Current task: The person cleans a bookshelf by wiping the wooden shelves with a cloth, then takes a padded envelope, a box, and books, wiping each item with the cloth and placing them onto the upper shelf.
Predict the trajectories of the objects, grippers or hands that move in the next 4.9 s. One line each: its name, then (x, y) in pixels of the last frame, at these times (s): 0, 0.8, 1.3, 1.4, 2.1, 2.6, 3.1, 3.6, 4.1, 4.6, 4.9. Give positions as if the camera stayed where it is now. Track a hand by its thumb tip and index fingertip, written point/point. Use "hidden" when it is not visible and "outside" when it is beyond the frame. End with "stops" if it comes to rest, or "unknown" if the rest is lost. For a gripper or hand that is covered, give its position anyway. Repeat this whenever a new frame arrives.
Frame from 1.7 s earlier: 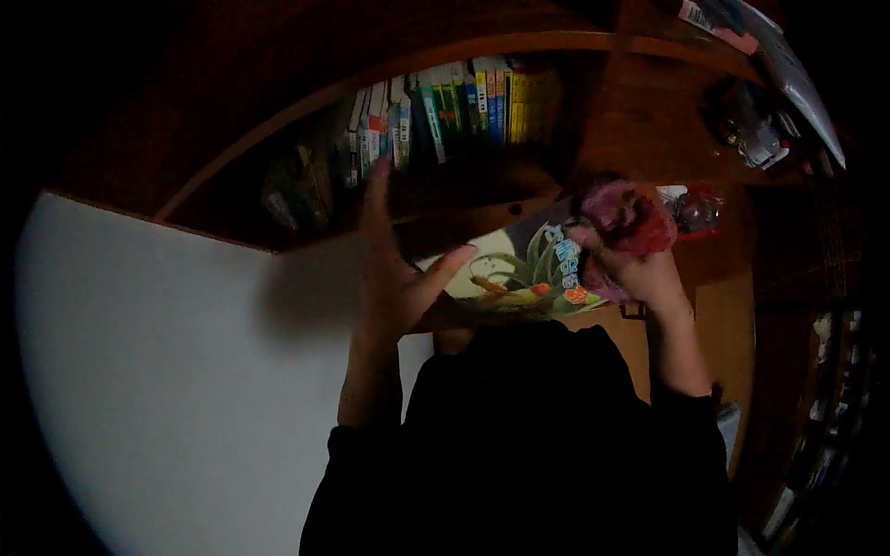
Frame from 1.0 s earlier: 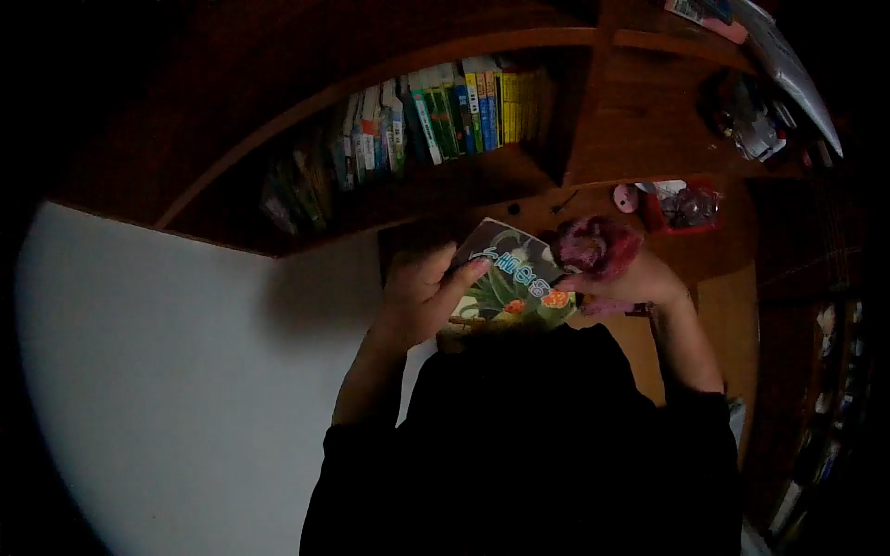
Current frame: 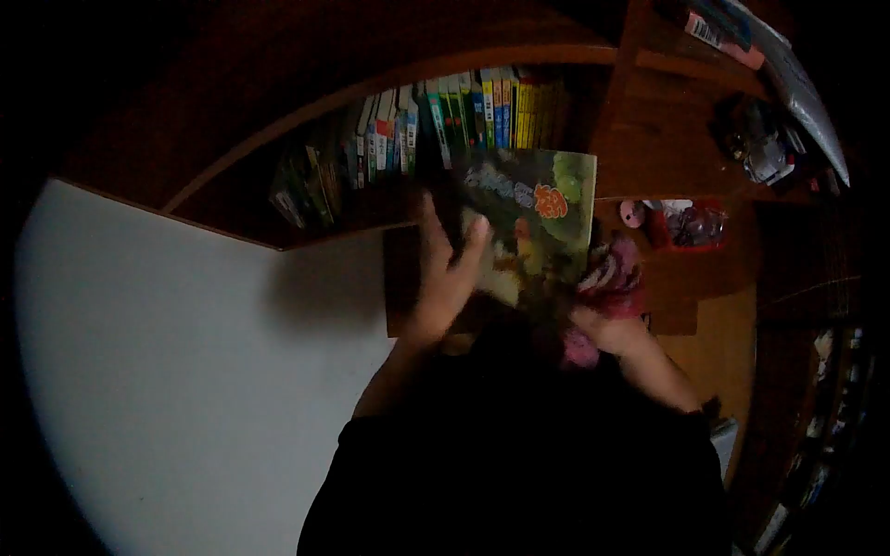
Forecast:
pink cleaning cloth: (609, 285) (553, 231) (515, 253) (521, 240) (503, 249) (476, 213) (497, 202) (549, 237) (651, 205) (628, 241) (648, 249)
illustrated book with yellow-green back: (528, 234) (464, 221) (454, 193) (456, 196) (429, 208) (410, 232) (357, 216) (387, 218) (411, 98) outside outside
left hand: (474, 224)/(458, 201) (411, 263)/(462, 221) (413, 249)/(484, 214) (448, 271)/(503, 239) (407, 225)/(451, 204) (438, 235)/(473, 207) (306, 256)/(378, 199) (307, 268)/(361, 211) (382, 216)/(372, 178) outside outside
right hand: (559, 303)/(552, 264) (495, 292)/(499, 246) (482, 349)/(472, 306) (489, 326)/(485, 279) (532, 322)/(513, 284) (459, 293)/(456, 239) (459, 298)/(446, 262) (514, 182)/(524, 146) (611, 170)/(621, 130) (626, 226)/(638, 181) (639, 237)/(651, 193)

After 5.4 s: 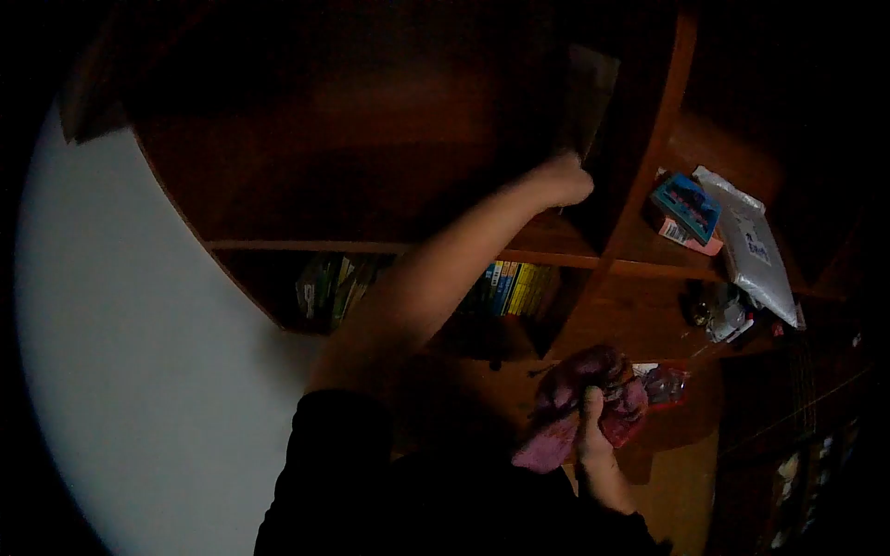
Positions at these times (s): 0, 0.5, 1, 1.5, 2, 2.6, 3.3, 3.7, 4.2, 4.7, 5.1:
pink cleaning cloth: (581, 400) (569, 405) (563, 413) (548, 415) (528, 413) (509, 414) (506, 412) (516, 388) (462, 383) (523, 367) (567, 368)
illustrated book with yellow-green back: (587, 111) (585, 114) (590, 110) (569, 127) (569, 127) (569, 127) hidden hidden hidden hidden hidden
small teal and white book: (307, 295) (307, 295) (307, 295) (307, 295) (307, 295) (287, 307) (273, 300) (301, 351) (416, 373) (467, 387) (448, 367)
left hand: (582, 188)/(576, 147) (585, 190)/(575, 132) (599, 198)/(563, 107) (369, 335)/(370, 322) (308, 273)/(308, 265) (288, 292)/(286, 279) (275, 304)/(268, 300) (282, 370)/(281, 354) (416, 362)/(456, 360) (444, 374)/(474, 367) (412, 341)/(455, 340)
right hand: (563, 395)/(579, 364) (563, 403)/(582, 369) (565, 411)/(590, 378) (569, 396)/(557, 383) (529, 407)/(527, 398) (509, 404)/(505, 395) (512, 400)/(504, 396) (513, 400)/(496, 397) (429, 441)/(428, 407) (498, 359)/(513, 337) (575, 358)/(573, 339)

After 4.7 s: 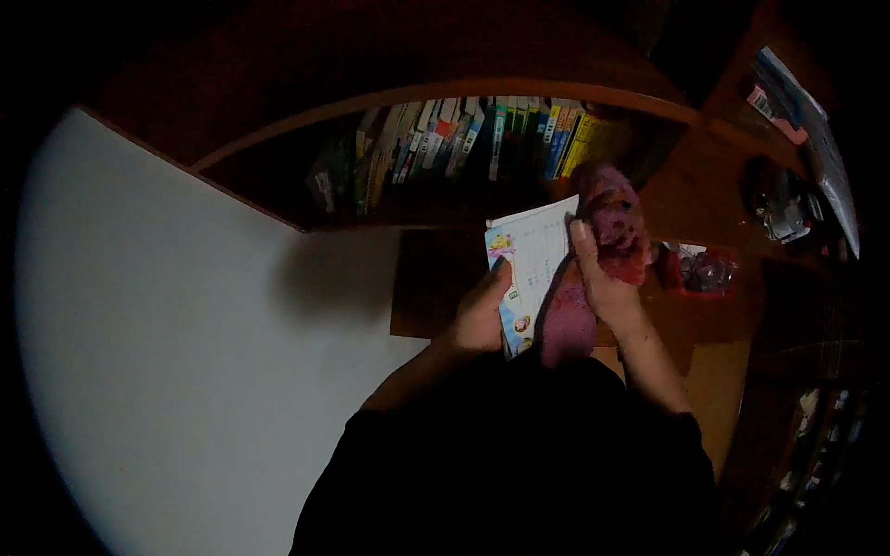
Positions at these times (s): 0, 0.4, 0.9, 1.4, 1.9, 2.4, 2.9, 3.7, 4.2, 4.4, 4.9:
pink cleaning cloth: (604, 243) (654, 248) (543, 251) (532, 248) (584, 242) (628, 264) (542, 295) (613, 272) (586, 244) (618, 244) (572, 273)
small teal and white book: (531, 271) (506, 246) (568, 184) (500, 177) (490, 217) (538, 210) (515, 213) (509, 271) (523, 292) (533, 295) (518, 352)
left hand: (501, 256)/(536, 244) (456, 216)/(511, 210) (513, 249)/(545, 229) (477, 227)/(509, 210) (418, 226)/(484, 196) (470, 232)/(481, 210) (447, 251)/(523, 229) (481, 236)/(528, 220) (506, 294)/(544, 259) (510, 302)/(547, 253) (487, 259)/(536, 243)
right hand: (572, 232)/(587, 203) (666, 236)/(657, 210) (520, 311)/(519, 263) (516, 323)/(514, 280) (554, 274)/(552, 259) (581, 282)/(587, 246) (515, 339)/(505, 298) (554, 321)/(551, 269) (549, 268)/(568, 206) (576, 234)/(582, 207) (545, 320)/(552, 282)

